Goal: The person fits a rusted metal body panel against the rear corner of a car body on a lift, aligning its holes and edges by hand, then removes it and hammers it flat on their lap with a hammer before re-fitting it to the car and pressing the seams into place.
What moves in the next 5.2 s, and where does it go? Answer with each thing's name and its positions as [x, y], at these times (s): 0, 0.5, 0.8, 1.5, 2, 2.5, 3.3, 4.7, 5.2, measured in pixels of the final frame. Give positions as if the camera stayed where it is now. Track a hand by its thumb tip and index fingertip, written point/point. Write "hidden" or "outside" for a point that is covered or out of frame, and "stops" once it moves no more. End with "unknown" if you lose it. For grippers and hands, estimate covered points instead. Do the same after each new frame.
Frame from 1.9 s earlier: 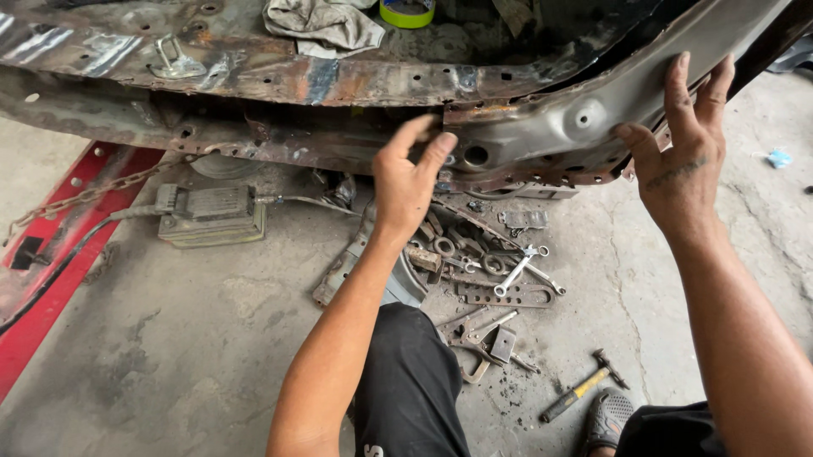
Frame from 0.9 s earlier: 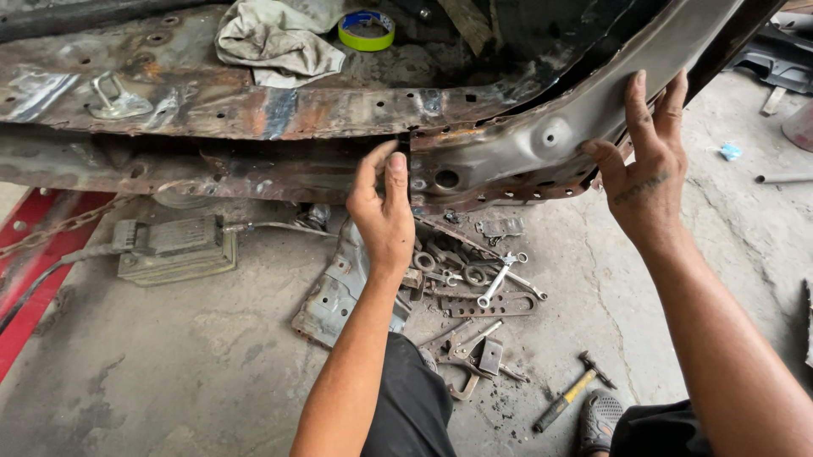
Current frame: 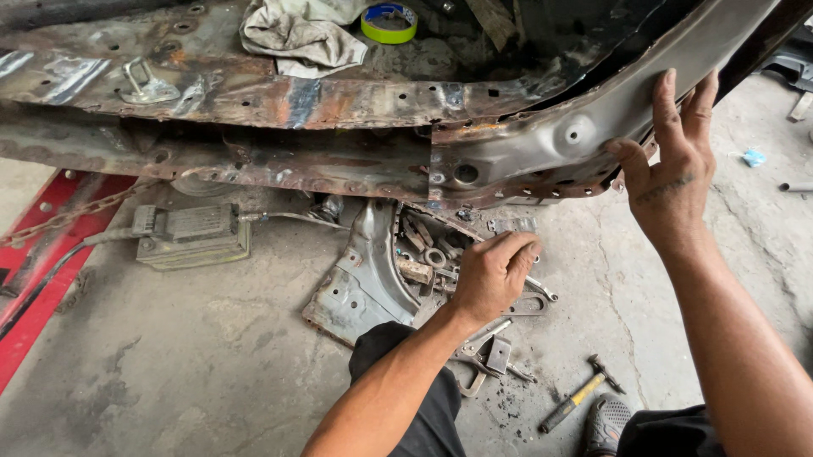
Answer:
left hand: [539, 245]/[538, 241] [527, 241]/[526, 237] [519, 237]/[518, 235] [518, 236]/[517, 236] [515, 233]/[513, 233] [515, 232]/[513, 233] [513, 233]/[511, 236] [437, 200]/[431, 188] [529, 219]/[527, 168]

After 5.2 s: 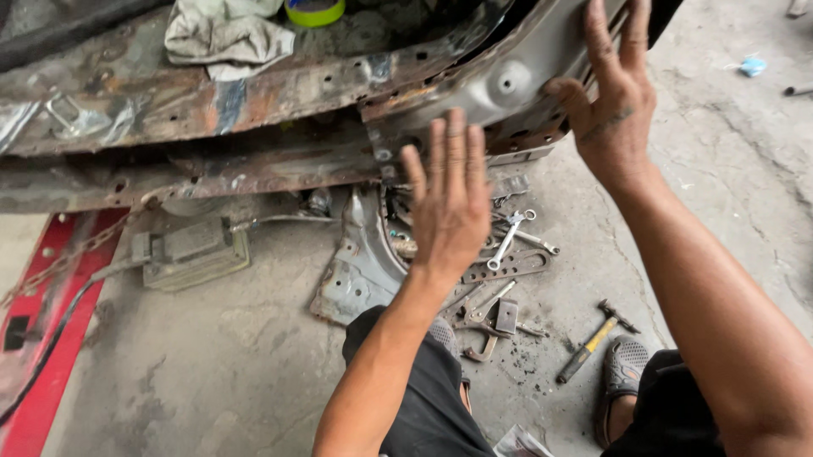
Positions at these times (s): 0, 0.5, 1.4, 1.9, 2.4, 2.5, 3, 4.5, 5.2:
curved rusty gray metal body panel: [508, 84] [515, 80] [509, 80] [589, 142] [613, 184] [615, 220] [596, 310] [585, 323] [579, 316]
left hand: [491, 173]/[472, 122] [503, 185]/[470, 134] [386, 115]/[393, 120] [527, 197]/[522, 164] [584, 276]/[573, 223] [590, 314]/[578, 258] [570, 347]/[569, 319] [572, 323]/[588, 322] [566, 359]/[567, 340]
right hand: [546, 81]/[596, 7] [549, 84]/[599, 8] [551, 83]/[601, 5] [634, 100]/[724, 31] [681, 135]/[710, 96] [690, 181]/[693, 155] [671, 318]/[677, 298] [601, 365]/[588, 358] [577, 371]/[568, 368]

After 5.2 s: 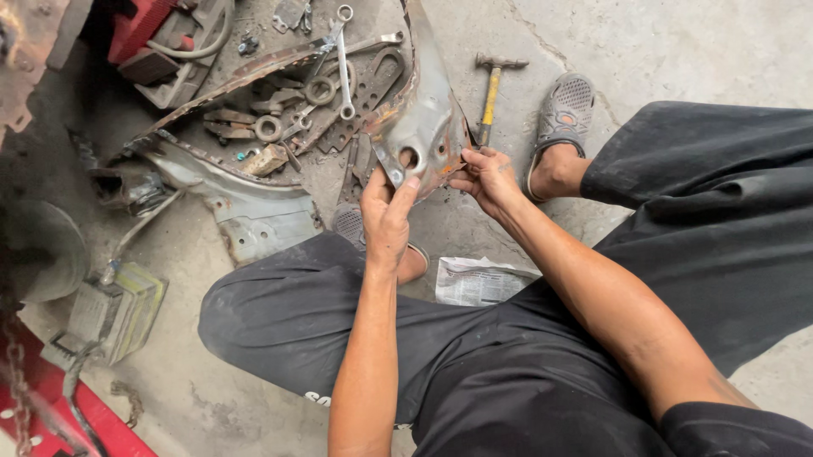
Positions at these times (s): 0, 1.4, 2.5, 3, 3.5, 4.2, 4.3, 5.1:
curved rusty gray metal body panel: [431, 99] [485, 63] stops
yellow-handled hammer: [490, 99] hidden [516, 103] [489, 132] [490, 80] [469, 95] [474, 86] [454, 64]
left hand: [413, 181]/[410, 154] [466, 136]/[460, 131] [475, 141]/[455, 123] [417, 83]/[399, 63] [353, 104]/[361, 103] [427, 174]/[406, 142] stops
right hand: [467, 151]/[461, 152] [487, 146]/[500, 128] [530, 140]/[539, 140] [494, 149]/[509, 146] [504, 107]/[506, 116] [497, 116]/[489, 88] [496, 107]/[490, 81] [483, 87]/[472, 59]

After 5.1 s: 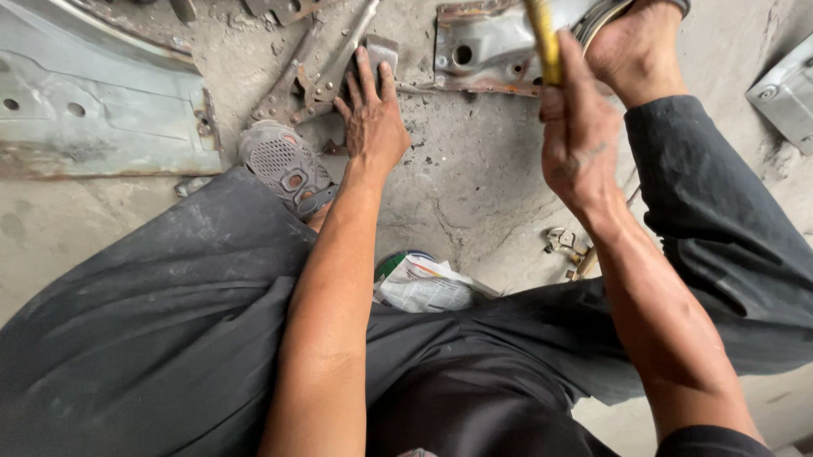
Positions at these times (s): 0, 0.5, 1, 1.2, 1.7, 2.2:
yellow-handled hammer: [544, 36] [540, 25] [532, 39] [562, 45] [508, 76] [561, 105]
right hand: [561, 95]/[573, 50] [554, 74]/[562, 34] [543, 77]/[548, 48] [538, 110]/[552, 93] [509, 115]/[514, 113] [533, 121]/[535, 120]

